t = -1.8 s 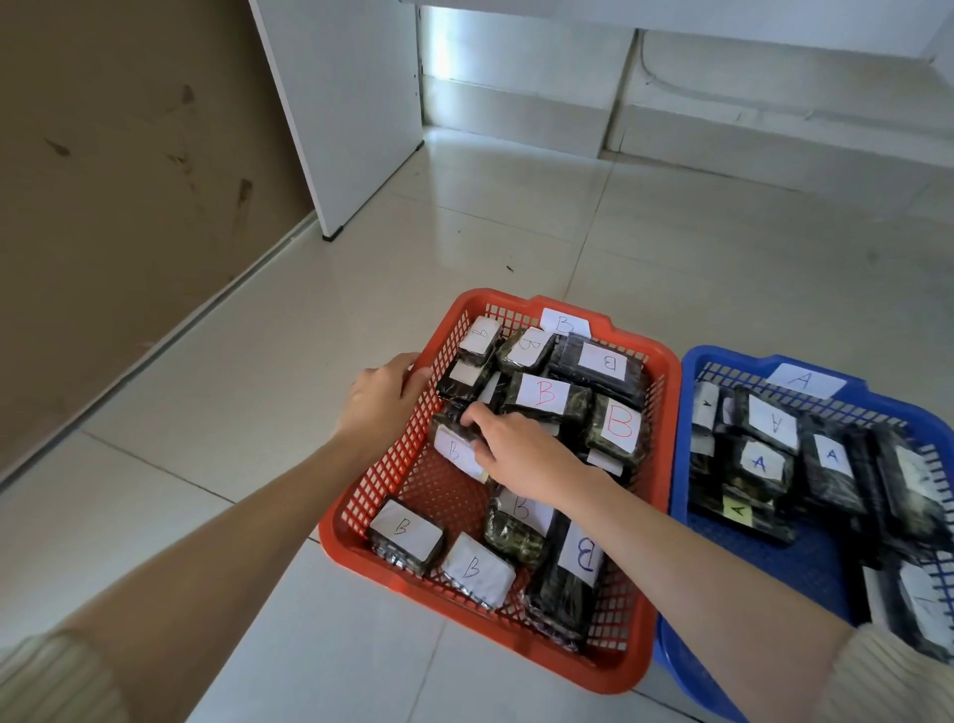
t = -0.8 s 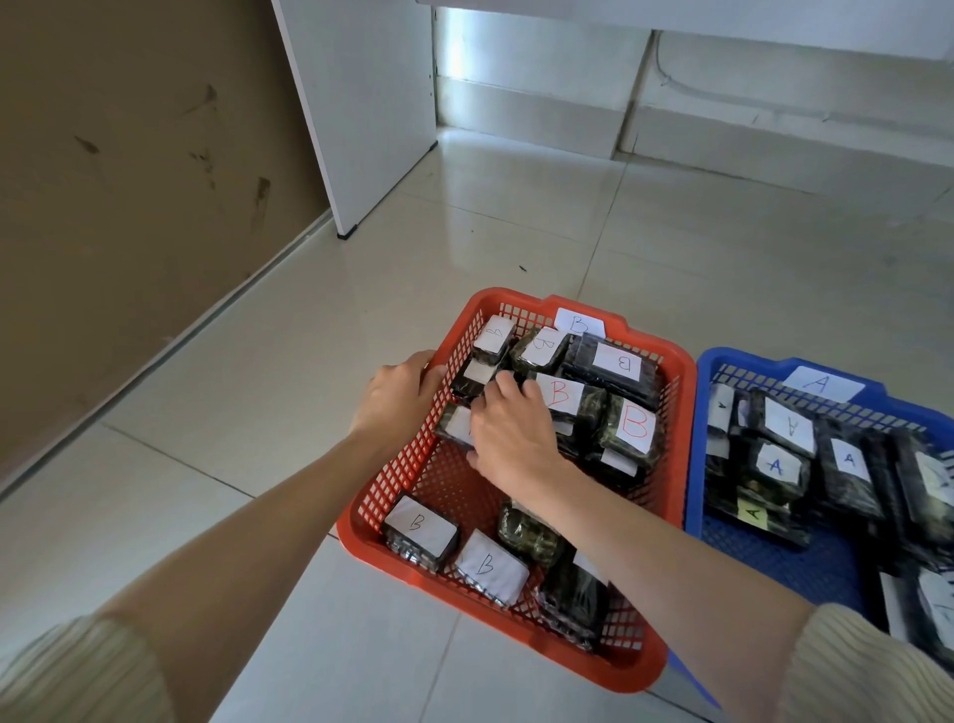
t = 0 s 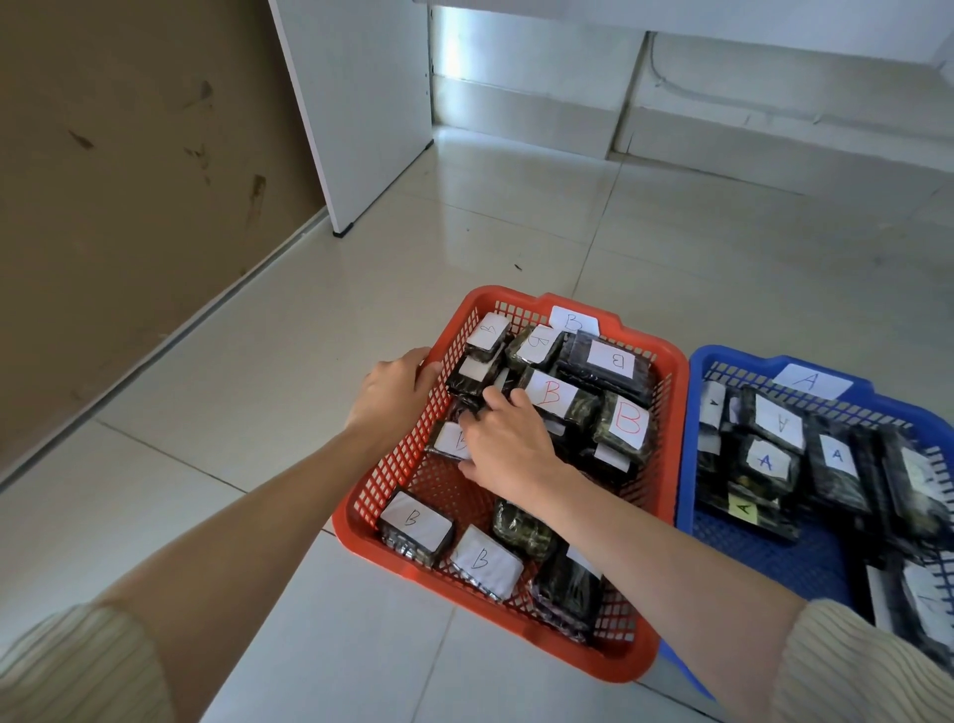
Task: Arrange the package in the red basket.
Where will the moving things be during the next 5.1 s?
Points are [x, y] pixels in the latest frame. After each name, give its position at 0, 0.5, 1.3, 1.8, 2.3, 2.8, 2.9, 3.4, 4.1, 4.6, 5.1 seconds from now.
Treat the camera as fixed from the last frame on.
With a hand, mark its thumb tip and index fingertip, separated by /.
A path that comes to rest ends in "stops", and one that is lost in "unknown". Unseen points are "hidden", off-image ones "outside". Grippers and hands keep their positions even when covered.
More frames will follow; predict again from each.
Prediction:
flat green package with white label: [450, 443] [464, 449] [487, 459] stops
small dark box-shaped package labeled B: [416, 528] [416, 528] [446, 426] [460, 432] stops
small thin package with white B-labeled face: [486, 564] [486, 564] [486, 564] [486, 564] [486, 564] [483, 564] [482, 560] [476, 545] [476, 552] [456, 489] [470, 376]
shiny green square package labeled B: [523, 529] [523, 529] [523, 529] [523, 529] [551, 471] [544, 468] [537, 442] [470, 376] [548, 455] [538, 464] [567, 380]
left hand: [439, 355]/[436, 342] [436, 356]/[434, 350] [430, 364]/[428, 354] [447, 380]/[446, 348] [468, 570]/[481, 518] [466, 567]/[470, 524] [467, 559]/[466, 525] [480, 535]/[478, 507] [488, 542]/[496, 518] [451, 468]/[457, 450] [452, 359]/[465, 338]
right hand: [454, 452]/[470, 425] [407, 478]/[432, 451] [438, 427]/[457, 407] [481, 499]/[504, 440] [544, 481]/[548, 419] [541, 480]/[537, 416] [529, 451]/[533, 389] [467, 372]/[471, 320] [540, 460]/[533, 404] [526, 467]/[522, 416] [555, 376]/[573, 334]

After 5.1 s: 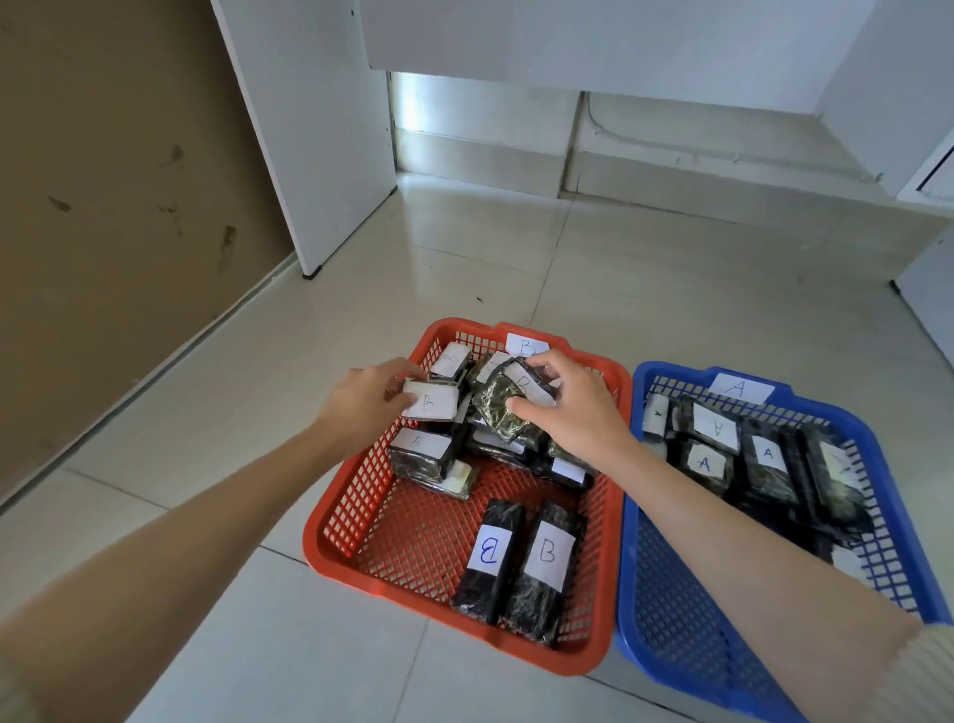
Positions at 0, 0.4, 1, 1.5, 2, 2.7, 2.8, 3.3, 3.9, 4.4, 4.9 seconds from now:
small thin package with white B-labeled face: [431, 401] [451, 378] [456, 406] [441, 371] [439, 402] [438, 432] [436, 430] [444, 432] [443, 430] [441, 424] [438, 416]
shiny green square package labeled B: [513, 398] [525, 374] [508, 390] [512, 390] [510, 391] [510, 389] [509, 389] [509, 389] [507, 389] [515, 378] [522, 378]
left hand: [413, 386]/[425, 367] [428, 379]/[435, 362] [446, 413]/[451, 385] [431, 353]/[435, 344] [432, 388]/[457, 349] [433, 415]/[454, 399] [437, 404]/[451, 389] [445, 412]/[458, 405] [427, 463]/[448, 423] [442, 415]/[468, 397] [443, 405]/[454, 390]
right hand: [507, 396]/[522, 357] [520, 372]/[539, 346] [503, 390]/[518, 356] [507, 389]/[523, 356] [505, 387]/[521, 355] [504, 387]/[521, 352] [504, 387]/[521, 352] [505, 388]/[520, 353] [501, 390]/[518, 356] [511, 378]/[528, 351] [519, 376]/[537, 349]

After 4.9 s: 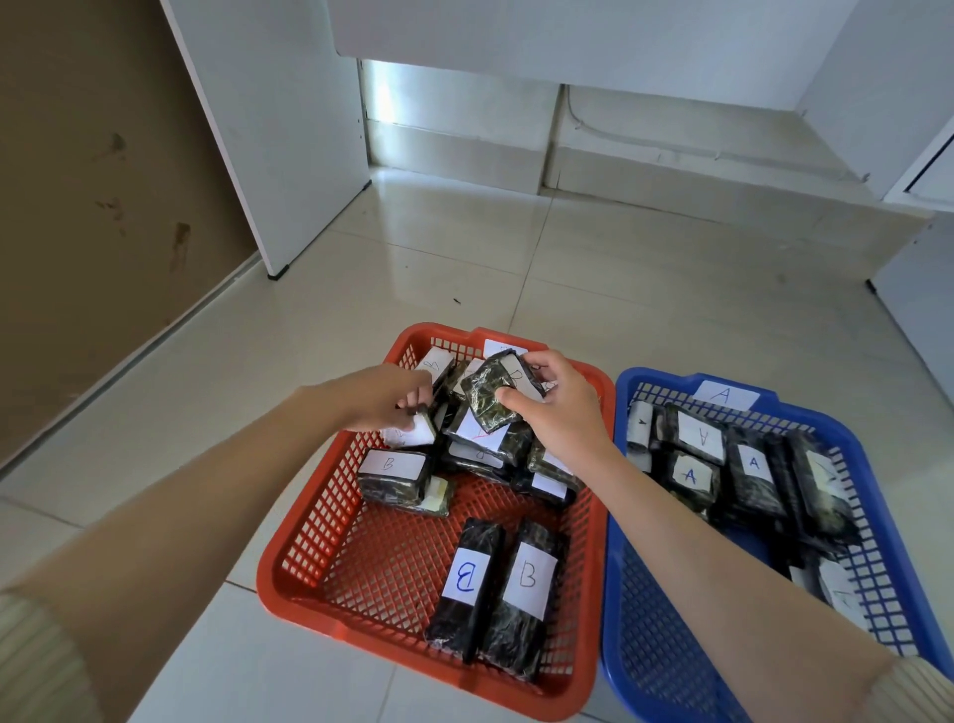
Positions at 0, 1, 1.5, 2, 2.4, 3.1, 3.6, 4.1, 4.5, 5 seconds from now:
small thin package with white B-labeled face: [410, 431] [420, 422] [418, 505] [452, 529] [354, 586] stops
shiny green square package labeled B: [499, 389] [519, 378] [496, 382] [502, 402] [525, 404] [521, 397] [517, 396] [515, 394] [525, 398] [535, 402]
long black package with dark B label: [525, 595] [525, 595] [525, 595] [525, 595] [524, 594] [461, 587] [490, 526] [499, 553] [513, 549] [508, 513]
left hand: [416, 418]/[428, 401] [420, 400]/[432, 386] [431, 478]/[447, 459] [476, 512]/[490, 484] [560, 599]/[536, 500] [492, 563]/[465, 515] [501, 495]/[485, 475] [465, 559]/[487, 484] [425, 568]/[485, 521] [490, 529]/[511, 465]
right hand: [496, 388]/[516, 358] [511, 375]/[529, 346] [494, 378]/[512, 343] [499, 399]/[508, 362] [525, 402]/[534, 363] [518, 397]/[528, 354] [516, 393]/[525, 349] [513, 392]/[523, 349] [521, 397]/[531, 357] [533, 401]/[541, 358]

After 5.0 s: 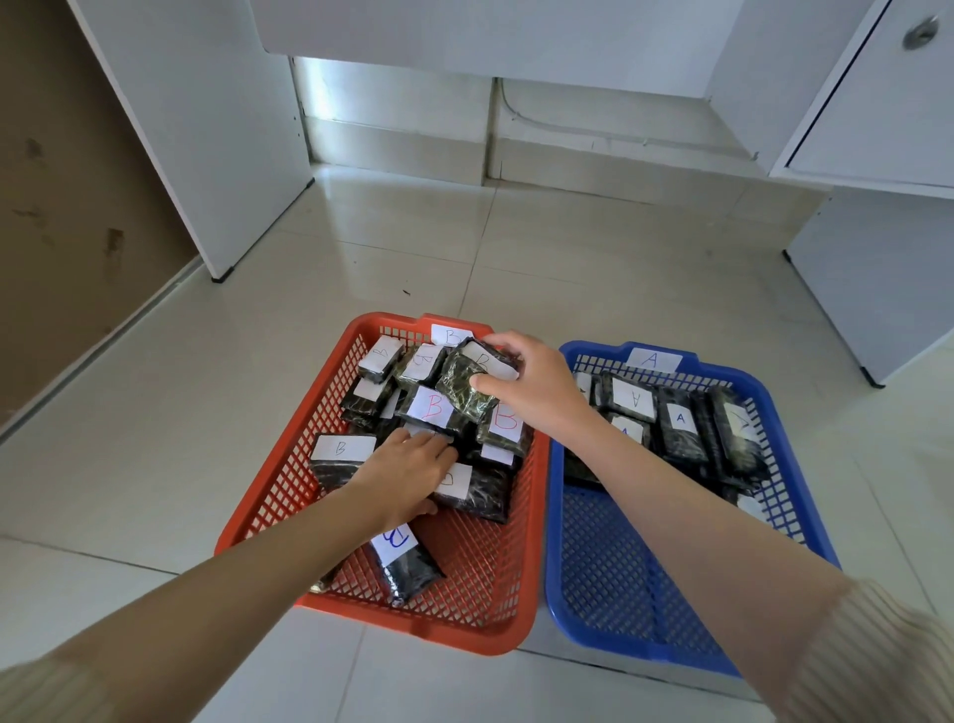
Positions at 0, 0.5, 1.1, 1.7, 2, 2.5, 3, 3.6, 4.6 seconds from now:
small thin package with white B-labeled face: [324, 580] [324, 580] [324, 580] [324, 580] [324, 580] [324, 580] [324, 580] [324, 580] [367, 508]
shiny green square package labeled B: [477, 377] [480, 386] [456, 485] [446, 361] [366, 393] [355, 415] stops
long black package with blue B label: [401, 556] [401, 556] [392, 554] [341, 490] [340, 501] [335, 503] [338, 508] [379, 491] [431, 468]
left hand: [446, 500]/[462, 440] [422, 523]/[438, 458] [376, 544]/[420, 489] [340, 527]/[354, 454] [325, 551]/[351, 486] [314, 563]/[335, 496] [314, 562]/[337, 495] [381, 518]/[369, 461] [376, 522]/[395, 466]
right hand: [473, 376]/[480, 336] [474, 384]/[476, 348] [445, 485]/[427, 443] [444, 359]/[455, 318] [359, 399]/[369, 360] [347, 419]/[355, 392] [372, 391]/[370, 396] [415, 497]/[406, 458] [476, 505]/[453, 454]

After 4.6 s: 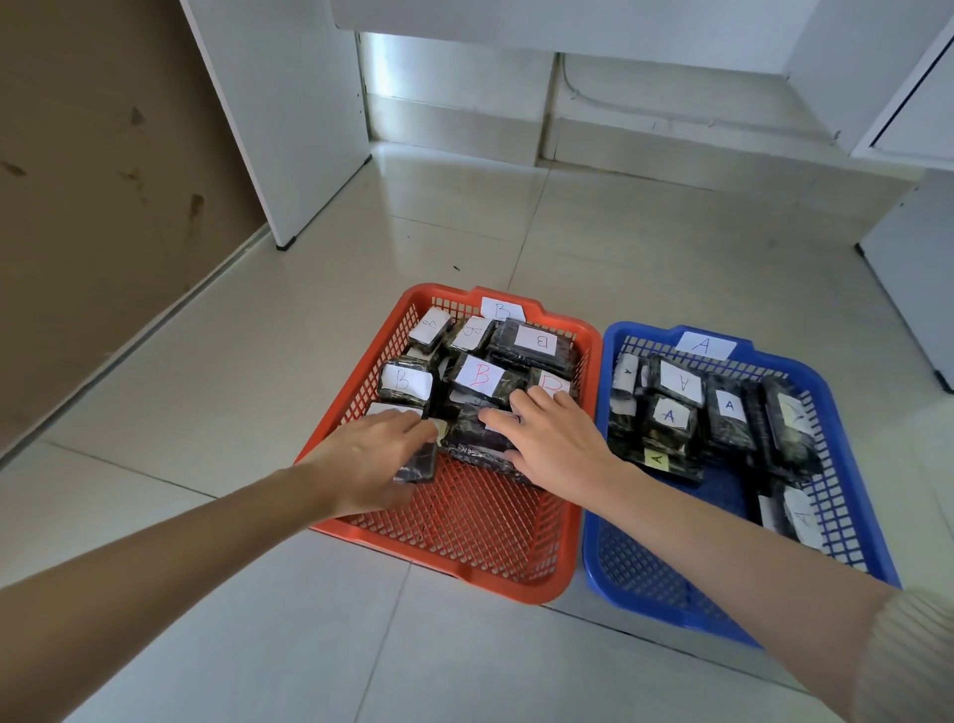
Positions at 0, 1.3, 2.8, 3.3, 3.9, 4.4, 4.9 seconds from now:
small thin package with white B-labeled face: [417, 461] [432, 425] [431, 289] [440, 302] [478, 363] [477, 346] [422, 398]
long black package with blue B label: [479, 429] [517, 420] stops
black package with pink B label: [481, 379] [486, 360] [505, 339] [506, 332] [520, 322] [527, 321] [477, 352]
left hand: [425, 475]/[444, 426] [419, 462]/[442, 405] [447, 280]/[426, 271] [462, 298]/[439, 283] [490, 364]/[469, 338] [489, 357]/[478, 324] [442, 390]/[449, 384]
right hand: [517, 471]/[499, 421] [492, 374]/[494, 343] [507, 358]/[515, 332] [508, 351]/[517, 330] [516, 337]/[536, 314] [524, 336]/[542, 312] [481, 374]/[477, 354]

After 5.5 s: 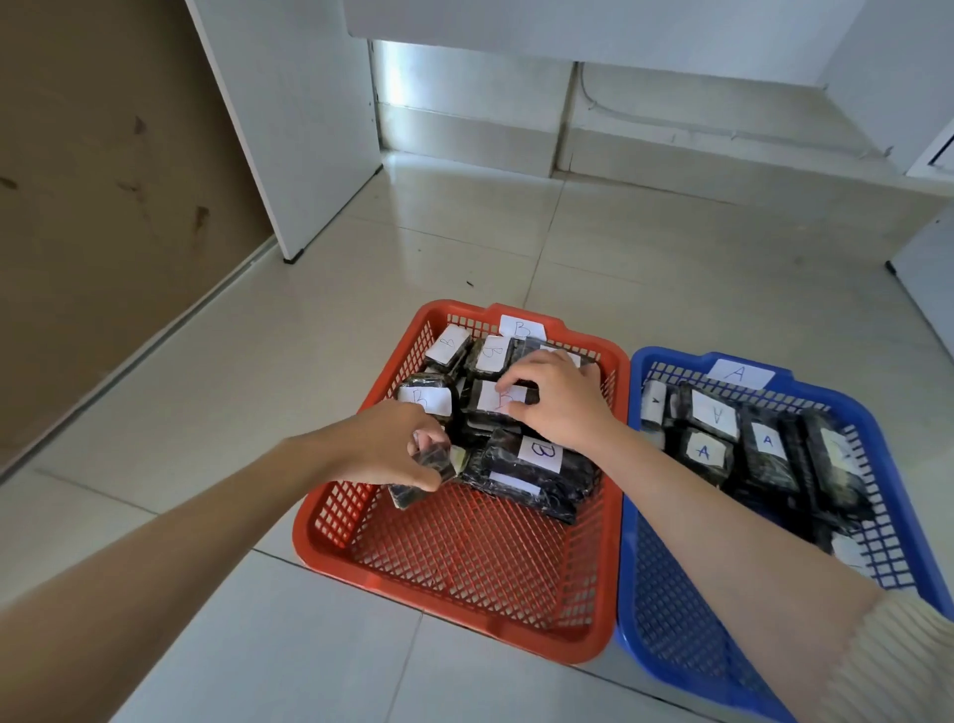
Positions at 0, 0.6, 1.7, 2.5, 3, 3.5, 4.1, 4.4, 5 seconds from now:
small dark box-shaped package labeled B: hidden hidden [453, 445] [439, 441] [439, 441] [457, 441] [430, 431] stops
small thin package with white B-labeled face: [422, 473] [420, 453] [500, 372] [520, 356] [508, 359] [498, 374] [469, 424] [469, 437] [471, 433]
shiny green square package labeled B: [425, 400] [425, 400] [425, 400] [457, 387] [448, 389] stops
left hand: [440, 474]/[454, 439] [436, 439]/[434, 409] [430, 449]/[444, 408] [444, 391]/[464, 358] [430, 393]/[430, 353] [451, 455]/[469, 409] [416, 432]/[441, 394] [427, 437]/[445, 400] [426, 440]/[441, 404]
right hand: [506, 400]/[496, 387] [432, 463]/[426, 430] [511, 374]/[519, 365] [532, 353]/[542, 353] [524, 354]/[526, 352] [516, 360]/[517, 351] [477, 398]/[485, 397] [475, 397]/[479, 398] [457, 454]/[476, 404]

